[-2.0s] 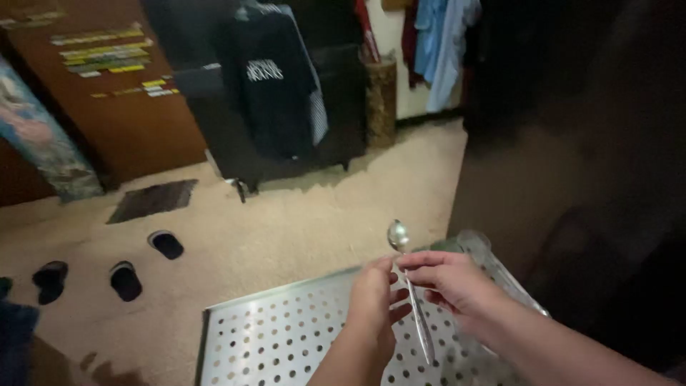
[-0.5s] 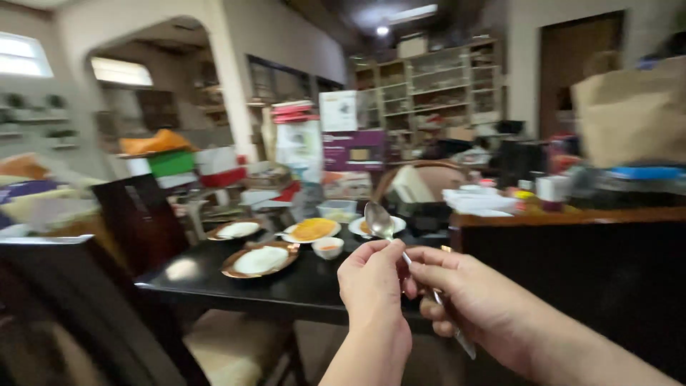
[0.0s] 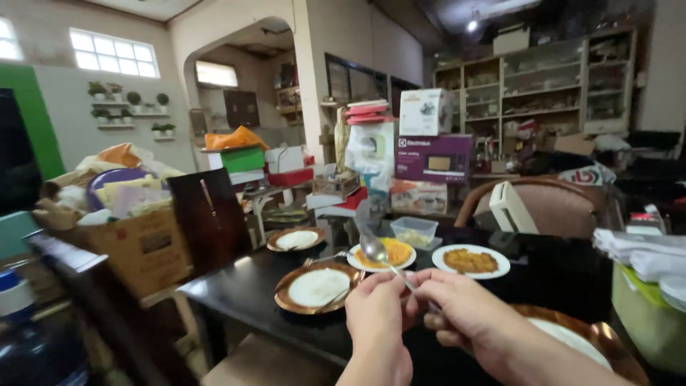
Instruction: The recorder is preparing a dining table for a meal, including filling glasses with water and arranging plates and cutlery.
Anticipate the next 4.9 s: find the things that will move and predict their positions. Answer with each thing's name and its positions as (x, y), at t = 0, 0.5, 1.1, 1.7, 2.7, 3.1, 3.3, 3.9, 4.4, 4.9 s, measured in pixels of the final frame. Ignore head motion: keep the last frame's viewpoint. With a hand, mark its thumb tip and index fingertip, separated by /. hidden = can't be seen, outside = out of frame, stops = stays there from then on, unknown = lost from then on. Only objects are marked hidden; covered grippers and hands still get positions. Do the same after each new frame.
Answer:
metal spoon: (407, 282) (438, 226) (411, 218) (396, 217) (383, 212) (389, 212) (389, 219) (383, 214) (386, 192) (386, 192)
left hand: (402, 277)/(406, 274) (411, 236)/(415, 228) (391, 221)/(396, 215) (373, 229)/(375, 223) (381, 238)/(380, 236) (381, 236)/(380, 234) (380, 234)/(376, 232) (375, 227)/(380, 225) (386, 203)/(395, 202) (431, 180)/(442, 178)
right hand: (413, 285)/(407, 288) (442, 240)/(440, 237) (427, 236)/(425, 234) (422, 231)/(419, 232) (409, 225)/(404, 228) (413, 223)/(412, 225) (413, 235)/(410, 233) (410, 230)/(409, 228) (416, 209)/(410, 209) (452, 187)/(446, 185)

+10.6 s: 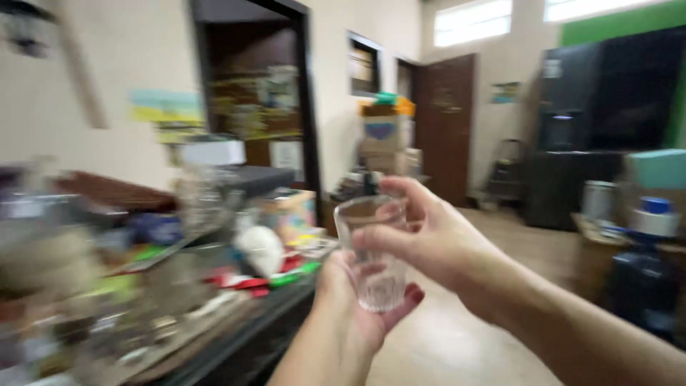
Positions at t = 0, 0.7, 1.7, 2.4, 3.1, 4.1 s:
clear drinking glass: (373, 253) (471, 169) (451, 144) (475, 134) (491, 123) (532, 128)
left hand: (353, 252)/(380, 258) (455, 175)/(488, 176) (440, 144)/(460, 152) (466, 133)/(483, 136) (474, 132)/(487, 136) (517, 130)/(526, 136)
right hand: (361, 239)/(383, 188) (456, 140)/(480, 129) (438, 130)/(464, 122) (463, 125)/(482, 124) (484, 119)/(496, 118) (527, 124)/(537, 124)

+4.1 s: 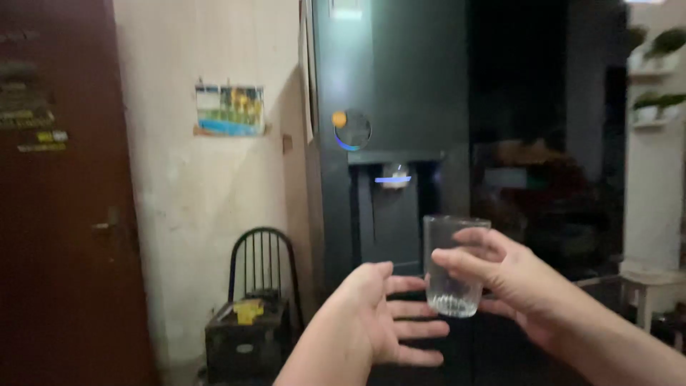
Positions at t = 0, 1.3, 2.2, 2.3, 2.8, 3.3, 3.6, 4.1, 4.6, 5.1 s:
clear drinking glass: (456, 266) (402, 241) (391, 249) (393, 247) (398, 238) stops
left hand: (389, 269)/(425, 291) (366, 208)/(375, 207) (364, 209)/(370, 202) (364, 209)/(372, 203) (371, 205)/(379, 206) stops
right hand: (446, 256)/(456, 241) (394, 232)/(402, 225) (385, 242)/(389, 236) (386, 239)/(394, 233) (390, 229)/(398, 224) stops

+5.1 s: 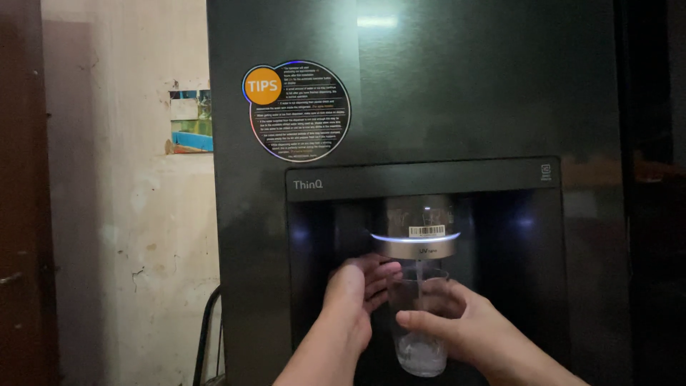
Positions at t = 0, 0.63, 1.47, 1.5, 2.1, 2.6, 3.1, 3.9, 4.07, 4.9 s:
clear drinking glass: (419, 322) (418, 326) (415, 337) (415, 338) (416, 332) (416, 332) (416, 335) (413, 336) (411, 336) (408, 341)
left hand: (371, 256)/(385, 259) (367, 260)/(381, 262) (363, 259)/(378, 259) (363, 258)/(378, 258) (367, 256)/(382, 258) (365, 256)/(383, 257) (367, 256)/(381, 259) (362, 259)/(378, 260) (363, 257)/(377, 261) (356, 262)/(368, 262)
right hand: (401, 311)/(416, 294) (400, 315)/(420, 297) (396, 329)/(416, 308) (396, 330)/(416, 308) (400, 323)/(416, 302) (396, 321)/(420, 303) (397, 325)/(418, 304) (395, 328)/(412, 308) (392, 327)/(410, 308) (390, 334)/(410, 313)

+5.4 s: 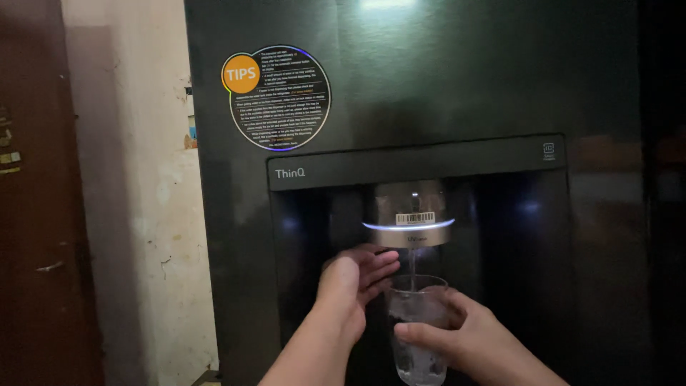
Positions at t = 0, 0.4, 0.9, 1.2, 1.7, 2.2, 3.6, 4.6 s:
clear drinking glass: (419, 331) (407, 327) (393, 314) (404, 328) (437, 333) (527, 364) hidden hidden
left hand: (367, 254)/(380, 247) (360, 254)/(374, 245) (338, 249)/(352, 247) (352, 255)/(365, 254) (381, 263)/(394, 255) (460, 307)/(491, 322) unknown
right hand: (402, 322)/(425, 303) (392, 321)/(404, 299) (376, 307)/(391, 289) (390, 319)/(402, 297) (418, 330)/(431, 301) (502, 355)/(514, 320) unknown

